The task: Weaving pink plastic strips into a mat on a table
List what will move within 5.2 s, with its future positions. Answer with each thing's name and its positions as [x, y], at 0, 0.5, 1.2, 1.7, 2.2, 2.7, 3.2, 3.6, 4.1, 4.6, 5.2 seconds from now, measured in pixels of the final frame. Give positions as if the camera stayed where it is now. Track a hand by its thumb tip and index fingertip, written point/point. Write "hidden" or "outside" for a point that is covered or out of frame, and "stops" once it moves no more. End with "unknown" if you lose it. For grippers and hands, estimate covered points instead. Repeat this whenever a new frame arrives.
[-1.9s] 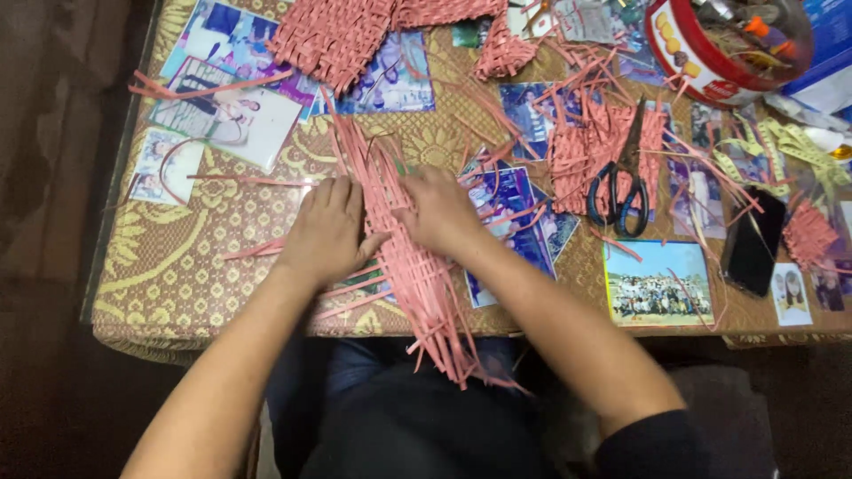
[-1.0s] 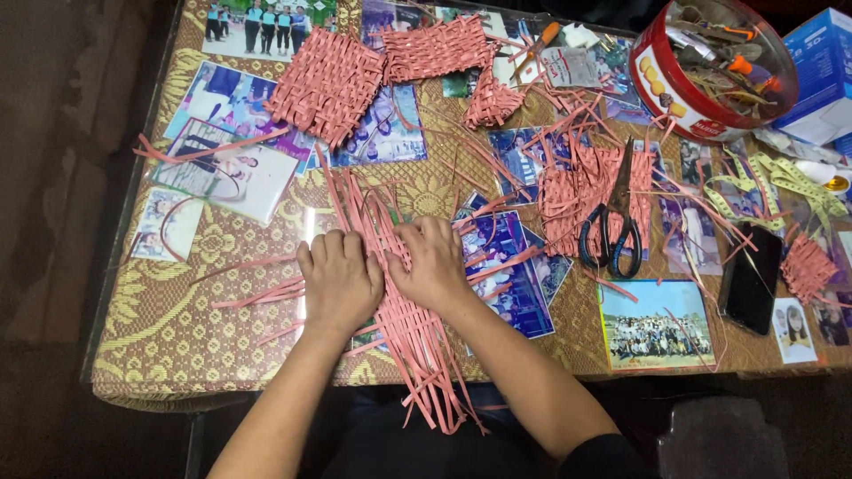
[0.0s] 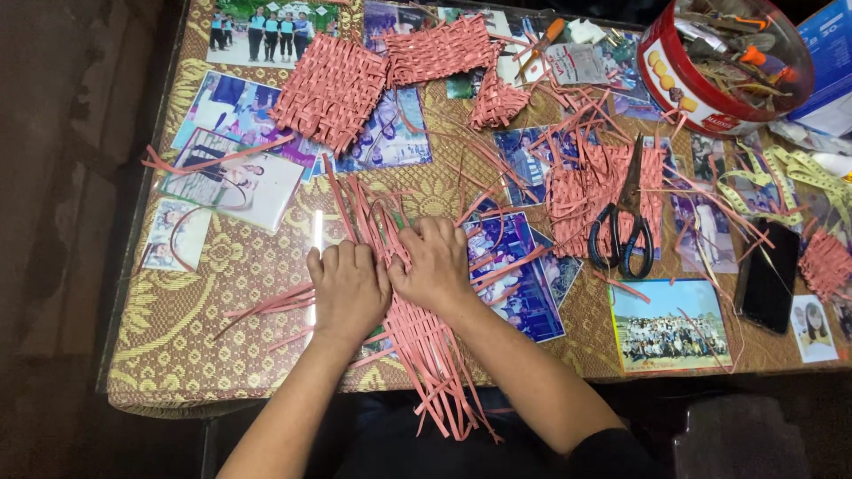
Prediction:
left hand: [385, 264]/[367, 263] [388, 269]/[389, 248] [402, 336]/[407, 306] [401, 334]/[411, 315] [396, 346]/[407, 316] [397, 328]/[407, 312] [382, 264]/[357, 246] [386, 271]/[363, 263] [388, 271]/[369, 265] [392, 276]/[384, 261] [403, 265]/[388, 251]
right hand: [399, 261]/[406, 245] [435, 271]/[433, 254] [433, 323]/[427, 314] [429, 317]/[427, 320] [435, 335]/[422, 316] [430, 313]/[421, 308] [403, 268]/[399, 254] [398, 258]/[396, 250] [401, 263]/[398, 254] [421, 251]/[414, 241] [417, 254]/[410, 242]

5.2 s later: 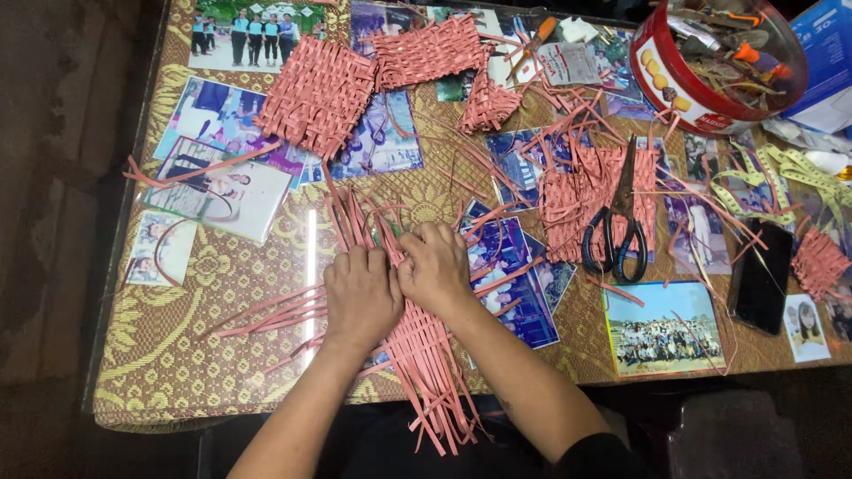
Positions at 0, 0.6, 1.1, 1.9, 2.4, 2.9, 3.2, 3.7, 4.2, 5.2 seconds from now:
unfinished pink woven mat with loose ends: [399, 299] [404, 299] [417, 315] [407, 314] [408, 312] [402, 307] [403, 315] [407, 307] [409, 309] [395, 292]
left hand: [396, 275]/[380, 261] [402, 274]/[386, 269] [403, 287]/[395, 285] [398, 379]/[408, 361] [403, 378]/[410, 357] [398, 368]/[406, 358] [397, 374]/[406, 362] [425, 366]/[419, 349] [419, 361]/[417, 350] [426, 320]/[423, 288]
right hand: [410, 263]/[403, 251] [414, 261]/[406, 253] [442, 349]/[435, 342] [436, 351]/[433, 351] [439, 360]/[432, 350] [436, 346]/[428, 339] [457, 339]/[447, 336] [453, 342]/[454, 344] [449, 336]/[454, 332] [450, 334]/[447, 321]

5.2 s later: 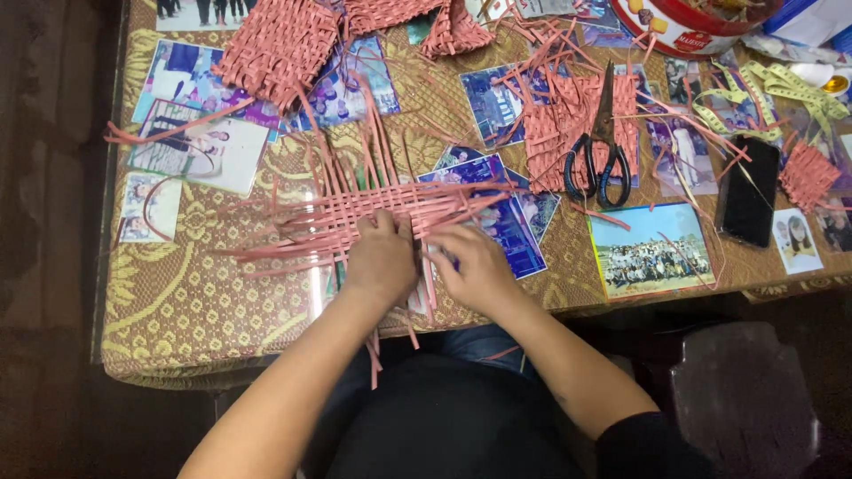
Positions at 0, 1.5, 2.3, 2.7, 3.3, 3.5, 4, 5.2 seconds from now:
unfinished pink woven mat with loose ends: [373, 222] [399, 220] [405, 223] [405, 223] [411, 225] stops
left hand: [407, 249]/[402, 221] [399, 217]/[399, 199] [394, 201]/[395, 185] [398, 198]/[390, 186] [398, 200]/[387, 193] [400, 201]/[387, 195] [399, 200]/[389, 190] [395, 206]/[408, 172]
right hand: [428, 254]/[424, 242] [407, 233]/[402, 223] [414, 206]/[410, 190] [416, 209]/[412, 191] [431, 212]/[431, 199] [429, 215]/[429, 200] [429, 217]/[429, 201] [428, 217]/[440, 195]

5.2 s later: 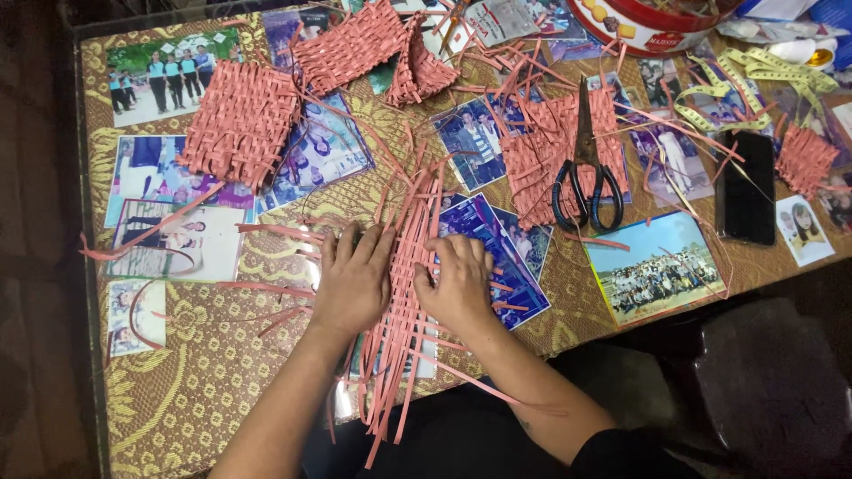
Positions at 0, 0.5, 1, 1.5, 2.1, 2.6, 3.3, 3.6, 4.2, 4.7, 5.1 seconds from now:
unfinished pink woven mat with loose ends: [405, 289] [401, 286] [401, 285] [402, 289] [403, 294] [385, 314] [387, 313] [389, 307] [371, 294] [366, 303] [371, 304]
left hand: [384, 270]/[392, 231] [389, 264]/[389, 235] [392, 263]/[386, 242] [392, 264]/[382, 251] [379, 259]/[382, 246] [370, 393]/[358, 356] [381, 377]/[366, 362] [387, 366]/[370, 349] [343, 343]/[326, 318] [381, 326]/[379, 311] [385, 295]/[383, 265]
right hand: [420, 272]/[428, 249] [419, 272]/[417, 249] [419, 266]/[418, 252] [419, 265]/[416, 255] [422, 294]/[422, 269] [421, 320]/[422, 294] [425, 327]/[425, 292] [423, 326]/[423, 291] [404, 325]/[403, 277] [404, 333]/[389, 287] [409, 338]/[389, 296]

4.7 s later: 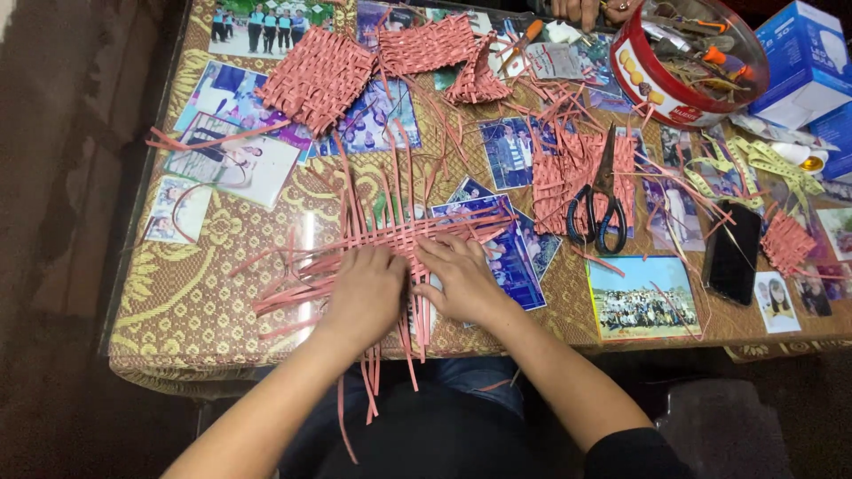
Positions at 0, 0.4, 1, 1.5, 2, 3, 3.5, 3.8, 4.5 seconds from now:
left hand: [398, 279]/[398, 268] [406, 256]/[410, 230] [409, 259]/[407, 225] [410, 259]/[409, 227] [404, 274]/[404, 243] [366, 275]/[342, 247] [419, 313]/[420, 284] [405, 283]/[410, 274] [391, 262]/[383, 241]
right hand: [415, 293]/[412, 249] [419, 297]/[410, 257] [418, 281]/[427, 234] [420, 276]/[419, 235] [419, 249]/[419, 230] [415, 252]/[422, 228] [408, 250]/[411, 231] [405, 252]/[401, 229] [406, 251]/[404, 237]

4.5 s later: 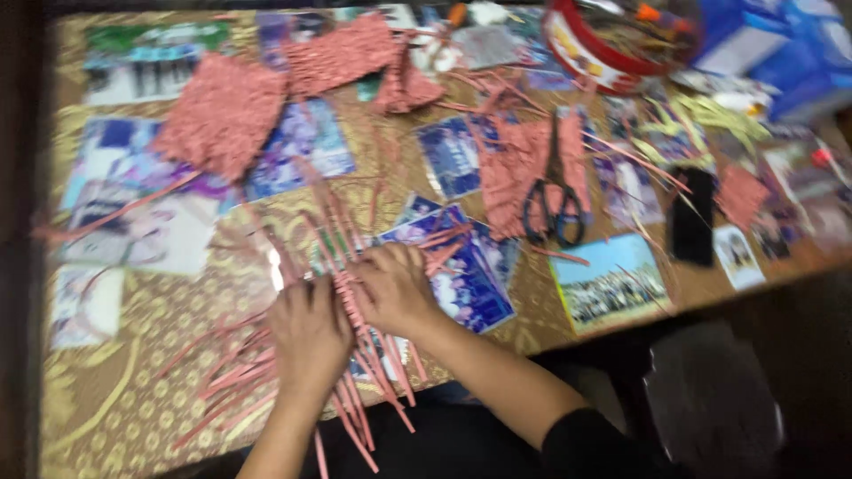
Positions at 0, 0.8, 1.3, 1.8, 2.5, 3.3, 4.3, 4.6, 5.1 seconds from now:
unfinished pink woven mat with loose ends: [335, 303] [348, 307] [348, 305] [342, 306] [352, 305] stops
single pink plastic strip: hidden hidden [561, 100] [635, 170] [369, 238] [367, 241] [358, 249] stops
left hand: [340, 301]/[327, 279] [339, 310]/[328, 286] [340, 313]/[328, 293] [339, 308]/[328, 292] [358, 276]/[346, 258] [355, 272]/[352, 253] [347, 271]/[338, 257] [336, 270]/[340, 249] [341, 264]/[339, 255]
right hand: [353, 287]/[349, 272] [536, 183]/[518, 172] [570, 132]/[560, 124] [613, 204]/[606, 201] [384, 245]/[379, 246] [388, 244]/[382, 244] [372, 245]/[370, 248] stops

